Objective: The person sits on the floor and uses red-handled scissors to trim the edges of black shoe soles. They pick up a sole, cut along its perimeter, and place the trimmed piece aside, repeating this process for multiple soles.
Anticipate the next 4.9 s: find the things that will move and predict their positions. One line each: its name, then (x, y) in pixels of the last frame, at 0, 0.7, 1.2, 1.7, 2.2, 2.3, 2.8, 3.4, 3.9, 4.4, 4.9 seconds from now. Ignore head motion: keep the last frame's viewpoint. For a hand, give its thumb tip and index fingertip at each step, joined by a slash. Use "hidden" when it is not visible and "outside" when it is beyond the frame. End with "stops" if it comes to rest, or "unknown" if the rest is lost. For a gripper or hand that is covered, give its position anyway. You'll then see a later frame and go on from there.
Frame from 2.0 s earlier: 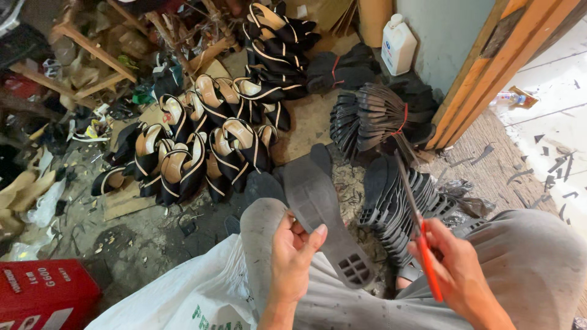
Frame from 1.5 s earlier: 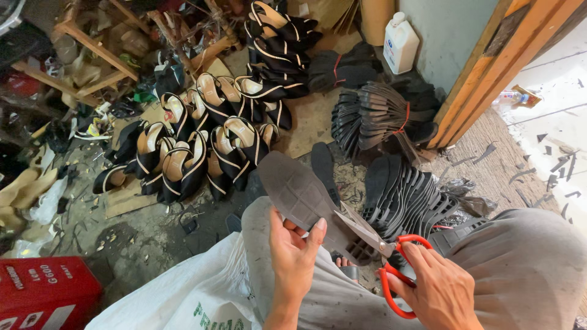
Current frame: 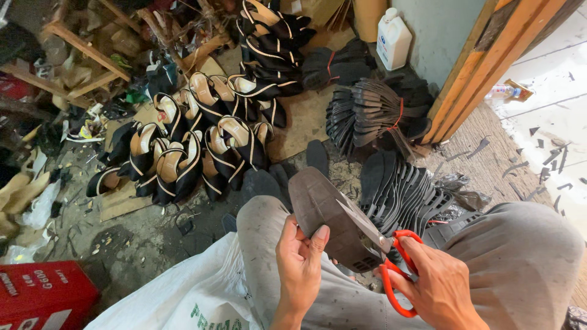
red-handled scissors: (384, 244) (385, 237) (424, 218) (481, 198) (463, 203) (461, 206) (458, 203) (414, 229) (412, 234) (392, 239) (408, 230)
black shoe sole: (332, 218) (333, 223) (311, 190) (312, 169) stops
black shoe sole: (372, 182) (372, 182) (372, 182) (372, 182) (374, 183) (374, 184) (410, 199) (300, 217) (289, 209) (287, 202) (293, 203)
left hand: (325, 229)/(320, 221) (327, 233)/(322, 217) (300, 179)/(290, 159) (381, 166)/(367, 159) (395, 195)/(362, 182) (397, 201)/(362, 177) (414, 192)/(410, 177) (301, 202)/(296, 191) (313, 212)/(305, 199) (310, 215)/(301, 196) (294, 209)/(293, 205)
right hand: (385, 272)/(403, 239) (384, 265)/(402, 234) (417, 246)/(427, 235) (469, 214)/(457, 209) (451, 221)/(446, 211) (448, 219)/(445, 211) (447, 217)/(451, 213) (408, 260)/(420, 247) (396, 259)/(414, 249) (392, 268)/(410, 225) (413, 257)/(428, 225)

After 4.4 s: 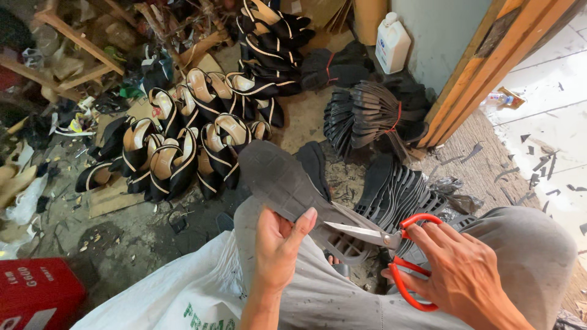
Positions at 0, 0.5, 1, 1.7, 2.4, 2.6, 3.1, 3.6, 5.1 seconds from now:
red-handled scissors: (390, 240) (405, 231) (383, 234) (382, 234) (378, 235) (378, 231) (374, 226) (376, 223) (377, 239)
black shoe sole: (301, 198) (302, 201) (312, 202) (320, 208) (324, 222) (331, 227) (341, 230) (345, 236) (331, 227)
left hand: (310, 214)/(300, 196) (293, 208)/(292, 204) (321, 223)/(310, 211) (312, 218)/(300, 201) (307, 219)/(304, 205) (314, 223)/(311, 208) (324, 233)/(320, 216) (328, 237)/(322, 214) (317, 230)/(300, 197)
right hand: (389, 269)/(408, 226) (409, 259)/(424, 227) (379, 264)/(399, 227) (385, 261)/(402, 229) (377, 263)/(396, 234) (381, 260)/(397, 231) (373, 257)/(395, 222) (376, 252)/(397, 222) (376, 269)/(394, 236)

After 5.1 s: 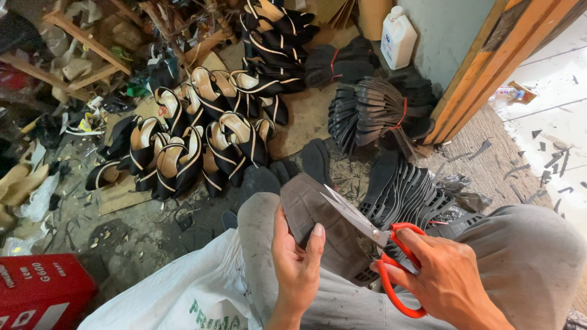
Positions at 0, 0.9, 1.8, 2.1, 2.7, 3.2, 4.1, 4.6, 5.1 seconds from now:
red-handled scissors: (381, 237) (384, 228) (395, 227) (391, 226) (397, 237) (399, 242) (383, 238) (370, 233) (379, 238)
black shoe sole: (326, 227) (332, 233) (321, 250) (317, 258) (307, 263) (301, 269) (290, 203) (279, 207) (281, 196)
left hand: (319, 228)/(303, 196) (330, 235)/(312, 201) (318, 240)/(318, 199) (317, 247)/(323, 205) (307, 253)/(325, 213) (303, 261)/(323, 222) (319, 217)/(288, 197) (317, 218)/(284, 200) (317, 218)/(285, 188)
right hand: (379, 268)/(398, 235) (383, 256)/(403, 231) (395, 255)/(414, 218) (396, 258)/(412, 219) (407, 264)/(417, 229) (414, 275)/(423, 242) (379, 266)/(396, 234) (368, 262)/(387, 227) (384, 266)/(397, 234)

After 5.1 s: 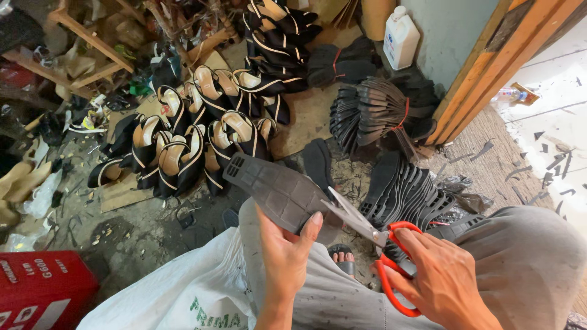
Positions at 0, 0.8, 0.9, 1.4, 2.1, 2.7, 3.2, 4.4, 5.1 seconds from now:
red-handled scissors: (380, 238) (375, 240) (372, 234) (371, 237) (374, 237) (388, 252) (373, 247) (371, 249) (406, 215)
black shoe sole: (283, 195) (289, 199) (294, 200) (292, 202) (297, 202) (285, 201) (277, 203) (285, 206) (320, 213)
left hand: (318, 217)/(286, 187) (317, 217)/(300, 198) (323, 221)/(303, 198) (322, 221)/(303, 200) (322, 225)/(304, 198) (292, 211)/(283, 190) (295, 217)/(279, 198) (294, 216)/(284, 200) (300, 209)/(299, 187)
right hand: (385, 266)/(398, 234) (376, 266)/(391, 236) (370, 264)/(391, 228) (368, 269)/(389, 237) (372, 265)/(387, 232) (381, 279)/(397, 245) (372, 273)/(392, 242) (365, 279)/(386, 248) (373, 256)/(386, 238)

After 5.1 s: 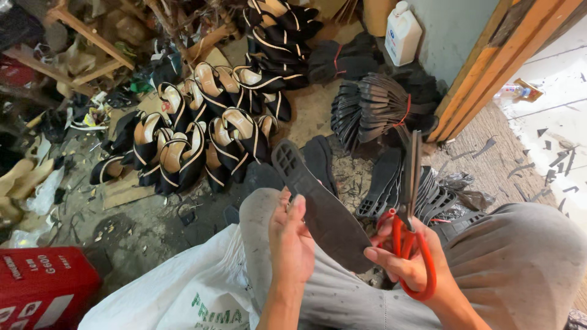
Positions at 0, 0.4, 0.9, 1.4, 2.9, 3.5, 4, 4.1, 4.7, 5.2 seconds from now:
red-handled scissors: (407, 213) (407, 232) (392, 237) (387, 234) (393, 237) (439, 213) (386, 235) (382, 233) (385, 233) (390, 241)
black shoe sole: (321, 210) (327, 206) (328, 212) (337, 223) (304, 256) (290, 176) (290, 194) (280, 195) (286, 183) (294, 183)
left hand: (301, 206)/(300, 185) (323, 217)/(310, 192) (323, 212)/(300, 185) (320, 211)/(312, 198) (320, 235)/(332, 213) (236, 183)/(217, 163) (328, 210)/(296, 188) (333, 211)/(298, 191) (323, 218)/(300, 187) (316, 217)/(304, 179)
right hand: (373, 253)/(387, 235) (396, 257)/(417, 251) (395, 263)/(409, 230) (382, 261)/(403, 236) (406, 268)/(417, 232) (428, 236)/(442, 230) (379, 260)/(400, 224) (378, 258)/(397, 227) (382, 262)/(403, 228) (390, 272)/(401, 233)

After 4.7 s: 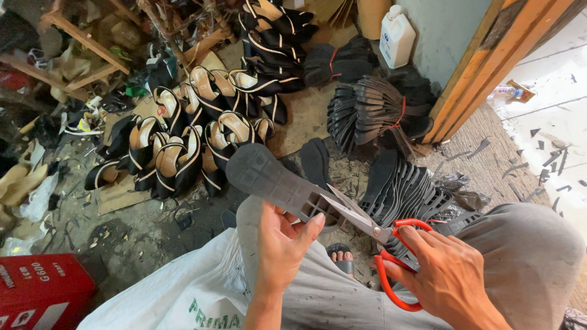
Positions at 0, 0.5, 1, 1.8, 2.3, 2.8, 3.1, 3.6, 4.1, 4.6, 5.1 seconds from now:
red-handled scissors: (382, 235) (388, 242) (384, 239) (428, 219) (460, 214) (474, 206) (466, 209) (437, 210) (416, 230) (388, 234) (389, 237)
black shoe sole: (283, 186) (291, 186) (290, 188) (296, 163) (301, 171) stops
black shoe sole: (380, 179) (380, 179) (380, 179) (380, 179) (380, 179) (379, 179) (377, 176) (384, 196) (321, 206) (318, 215) (317, 223)
left hand: (320, 221)/(297, 190) (314, 220)/(300, 182) (308, 210)/(297, 182) (302, 180)/(291, 153) (296, 156)/(261, 131) (376, 196)/(362, 189) (381, 194)/(366, 187) (408, 237)/(388, 189) (324, 201)/(319, 186) (329, 220)/(320, 198) (320, 219)/(314, 198)
right hand: (380, 263)/(400, 229) (388, 273)/(399, 234) (384, 265)/(401, 234) (419, 248)/(439, 240) (448, 237)/(458, 228) (461, 229)/(456, 219) (452, 230)/(448, 219) (423, 253)/(428, 231) (412, 258)/(424, 244) (383, 264)/(401, 222) (383, 265)/(404, 230)

